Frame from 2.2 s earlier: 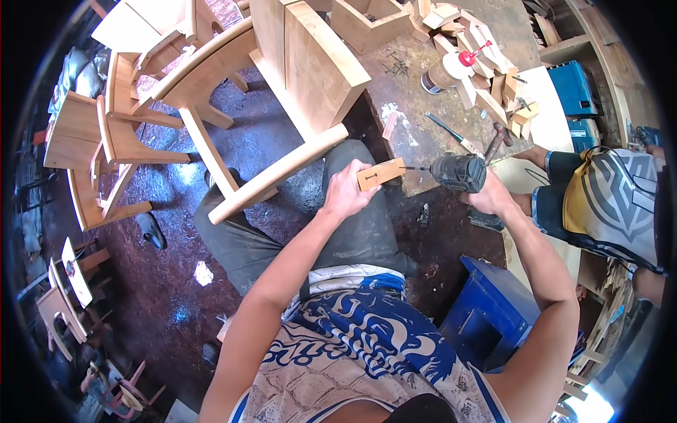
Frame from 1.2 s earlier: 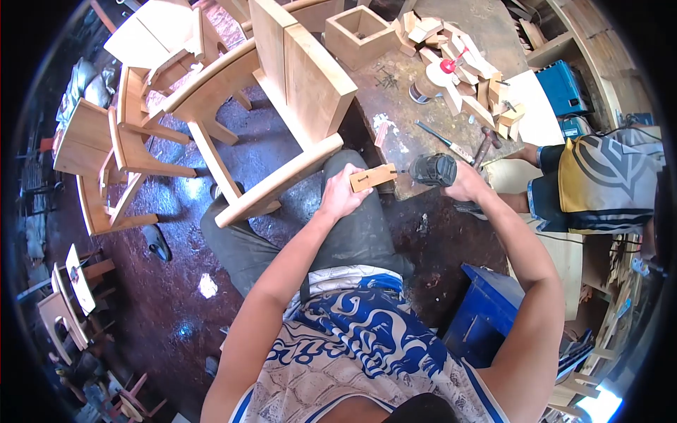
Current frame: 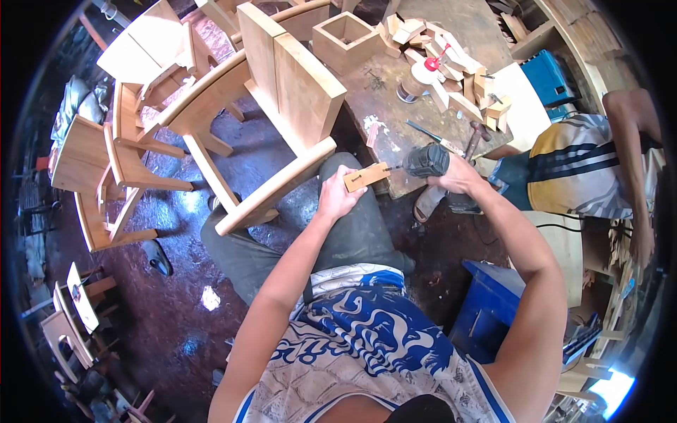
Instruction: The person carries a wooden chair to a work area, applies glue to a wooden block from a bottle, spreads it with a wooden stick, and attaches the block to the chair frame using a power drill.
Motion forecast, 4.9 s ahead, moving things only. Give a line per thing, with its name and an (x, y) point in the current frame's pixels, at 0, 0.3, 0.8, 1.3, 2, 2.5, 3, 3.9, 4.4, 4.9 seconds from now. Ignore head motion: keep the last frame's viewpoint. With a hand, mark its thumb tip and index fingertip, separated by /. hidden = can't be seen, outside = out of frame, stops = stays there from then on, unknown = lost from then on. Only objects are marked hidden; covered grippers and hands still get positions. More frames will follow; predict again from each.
small angled wooden block: (367, 177) (366, 177) (367, 177) (367, 177) (352, 174) (280, 286) (261, 297) (274, 297) (245, 211) (270, 211)
cordless power drill: (428, 163) (430, 165) (433, 167) (433, 165) (466, 146) stops
wood glue bottle with red cap: (420, 77) (420, 77) (420, 77) (420, 77) (420, 77) (420, 77) (420, 77) (418, 80) (408, 97) (469, 191)
left hand: (365, 189)/(353, 174) (364, 190)/(353, 174) (364, 191)/(352, 174) (364, 190)/(353, 175) (326, 177)/(342, 176) (249, 281)/(273, 269) (230, 298)/(252, 283) (236, 294)/(260, 283) (220, 236)/(236, 216) (246, 238)/(266, 220)
right hand: (429, 183)/(425, 159) (432, 186)/(425, 162) (431, 187)/(428, 168) (431, 190)/(427, 172) (456, 165)/(457, 156) (450, 138)/(453, 143) (417, 176)/(431, 175) (429, 82)/(411, 72) (440, 95)/(419, 74) (493, 241)/(499, 149)

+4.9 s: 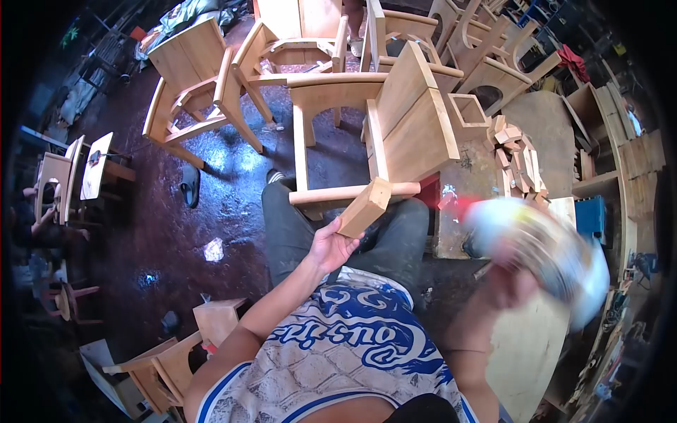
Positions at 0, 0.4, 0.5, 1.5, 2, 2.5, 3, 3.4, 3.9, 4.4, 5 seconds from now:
small angled wooden block: (364, 208) (367, 232) (367, 234) (370, 240) (368, 233) (366, 192) (369, 198) (369, 211) (382, 214) (382, 209) (397, 209)
wood glue bottle with red cap: (529, 245) (458, 208) (457, 211) (462, 211) (458, 210) (442, 221) (449, 219) (456, 216) (492, 211) (498, 201) (476, 208)
left hand: (333, 216)/(354, 213) (334, 234)/(359, 234) (334, 236)/(360, 238) (336, 242)/(365, 248) (337, 237)/(368, 245) (343, 209)/(376, 209) (351, 208)/(380, 210) (354, 216)/(382, 219) (369, 220)/(396, 219) (372, 215)/(397, 215) (379, 212)/(406, 215)
right hand: (527, 282)/(545, 236) (472, 225)/(473, 187) (469, 228)/(472, 187) (471, 226)/(479, 181) (466, 231)/(487, 171) (454, 246)/(474, 176) (462, 243)/(481, 176) (468, 238)/(481, 176) (511, 222)/(498, 195) (511, 207)/(501, 188) (480, 223)/(486, 186)

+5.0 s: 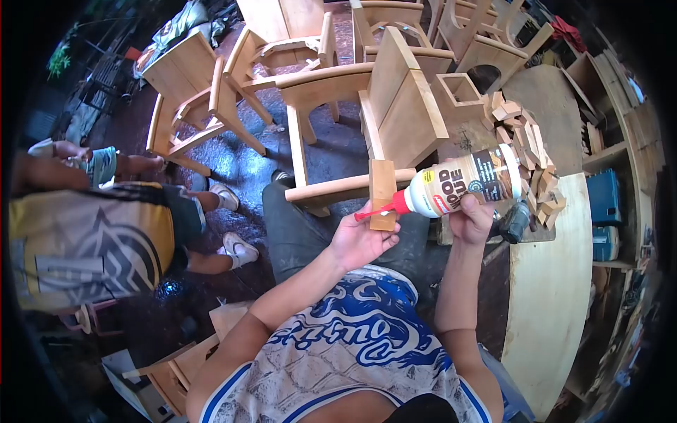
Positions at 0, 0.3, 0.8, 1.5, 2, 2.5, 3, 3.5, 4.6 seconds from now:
small angled wooden block: (382, 194) (383, 196) (382, 199) (364, 198) (361, 200) (351, 199) (349, 190) (343, 192) (333, 188)
wood glue bottle with red cap: (460, 183) (456, 184) (466, 179) (493, 156) stops
flat wooden glue stick: hidden hidden hidden (465, 182) (460, 181) (449, 183) (421, 192) (277, 220) (284, 223)
left hand: (363, 198)/(392, 199) (363, 200)/(391, 202) (365, 202)/(393, 208) (350, 214)/(378, 206) (349, 216)/(375, 205) (339, 216)/(363, 201) (338, 201)/(365, 192) (331, 203)/(361, 194) (327, 202)/(349, 191)
right hand: (468, 199)/(473, 159) (455, 206)/(468, 157) (475, 199)/(472, 151) (503, 160)/(493, 146) (446, 197)/(450, 193) (443, 193)/(445, 190) (448, 210)/(443, 207) (389, 231)/(388, 226) (386, 236)/(386, 232)

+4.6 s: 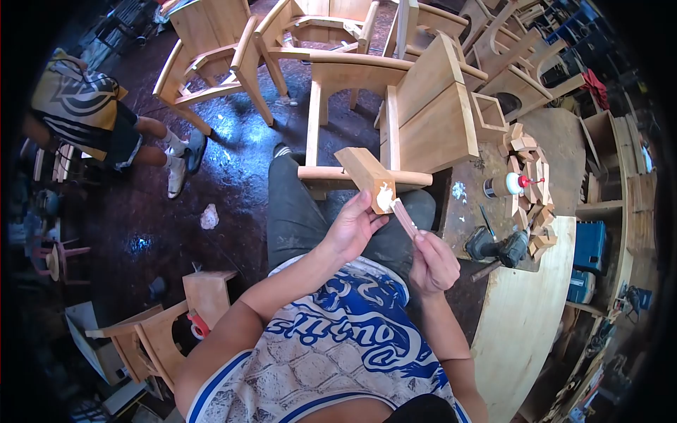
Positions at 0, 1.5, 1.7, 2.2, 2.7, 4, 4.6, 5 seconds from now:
small angled wooden block: (367, 179) (377, 187) (369, 178) (357, 175) (335, 188) (329, 201) (336, 194) (374, 200)
flat wooden glue stick: (405, 219) (393, 237) (400, 242) (413, 245) hidden hidden (365, 205) (334, 178)
left hand: (361, 191)/(380, 185) (362, 196)/(384, 192) (358, 187)/(379, 186) (343, 184)/(363, 181) (323, 198)/(346, 193) (324, 219)/(343, 208) (338, 241)/(353, 211) (363, 232)/(360, 200)
right hand: (415, 239)/(418, 236) (405, 245)/(407, 242) (409, 249)/(412, 245) (413, 235)/(415, 232) (518, 327)/(498, 346) outside/(399, 409) (421, 208)/(423, 201) (426, 183)/(427, 176)

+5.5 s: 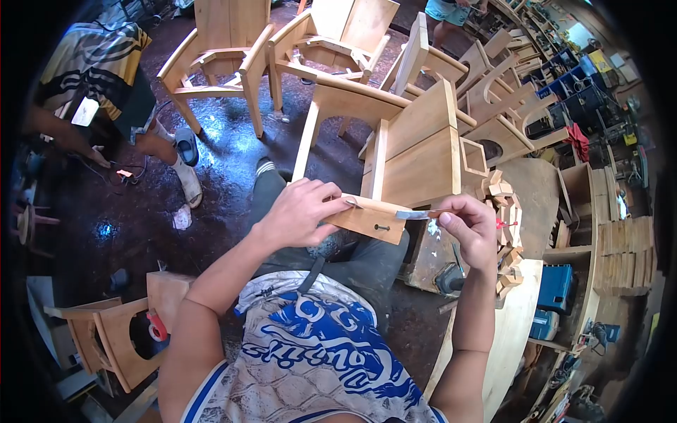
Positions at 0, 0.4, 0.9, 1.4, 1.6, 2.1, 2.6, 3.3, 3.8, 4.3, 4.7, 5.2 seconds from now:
small angled wooden block: (366, 221) (365, 219) (380, 222) (373, 213) (377, 218) (367, 213) (361, 210) (354, 217) (356, 222) (360, 225) (364, 224) (361, 218)
flat wooden glue stick: (415, 215) (415, 212) (420, 207) (411, 225) (412, 214) (402, 213) (393, 214) (383, 219) (389, 220) (387, 218) (396, 210) (386, 214)
left hand: (334, 229)/(348, 205) (344, 239)/(354, 209) (367, 254)/(372, 220) (362, 250)/(365, 215) (367, 252)/(369, 217) (359, 246)/(358, 213) (357, 240)/(352, 209) (353, 248)/(350, 218) (355, 254)/(355, 224) (355, 256)/(357, 225) (358, 255)/(357, 224) (359, 242)/(352, 214)
right hand: (442, 216)/(439, 212) (438, 218)/(436, 213) (436, 223)/(442, 217) (427, 240)/(431, 234) (426, 233)/(431, 228) (414, 232)/(419, 226) (405, 232)/(409, 226) (395, 237)/(399, 231) (399, 238)/(406, 231) (399, 234)/(405, 228) (408, 230)/(412, 223) (389, 240)/(396, 232)

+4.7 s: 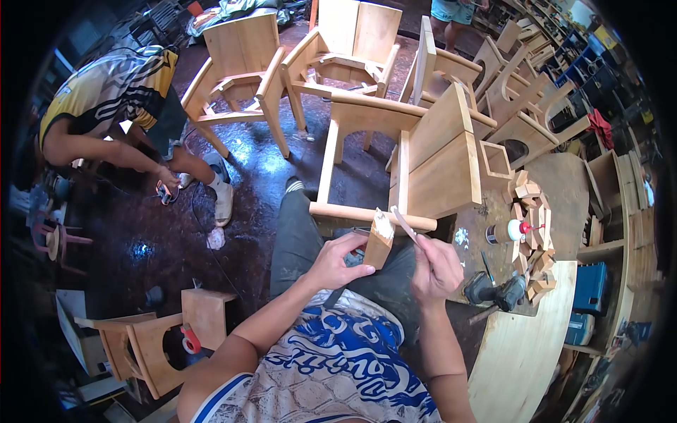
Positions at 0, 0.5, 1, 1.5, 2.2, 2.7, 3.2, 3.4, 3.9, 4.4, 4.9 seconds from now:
small angled wooden block: (379, 240) (376, 234) (375, 230) (378, 238) (381, 263) (375, 264) (347, 229) (325, 225) (318, 227) stops
flat wooden glue stick: (405, 224) (394, 230) (392, 244) (412, 249) (400, 246) (402, 234) (402, 220) (387, 245) (395, 258) (393, 258) (410, 249)
left hand: (373, 271)/(372, 240) (374, 258)/(366, 230) (373, 255)/(364, 230) (373, 260)/(370, 235) (366, 289)/(375, 257) (361, 291)/(369, 260) (347, 261)/(351, 233) (333, 251)/(333, 230) (325, 248)/(328, 231) (325, 250)/(328, 230) (328, 254)/(331, 239)
right hand: (419, 244)/(421, 237) (399, 255)/(403, 248) (398, 266)/(400, 259) (441, 244)/(433, 243) (412, 221)/(406, 226) (421, 211)/(418, 215) (414, 223)/(410, 222) (399, 248)/(396, 247) (402, 261)/(400, 260) (401, 262)/(399, 260) (413, 261)/(411, 256)

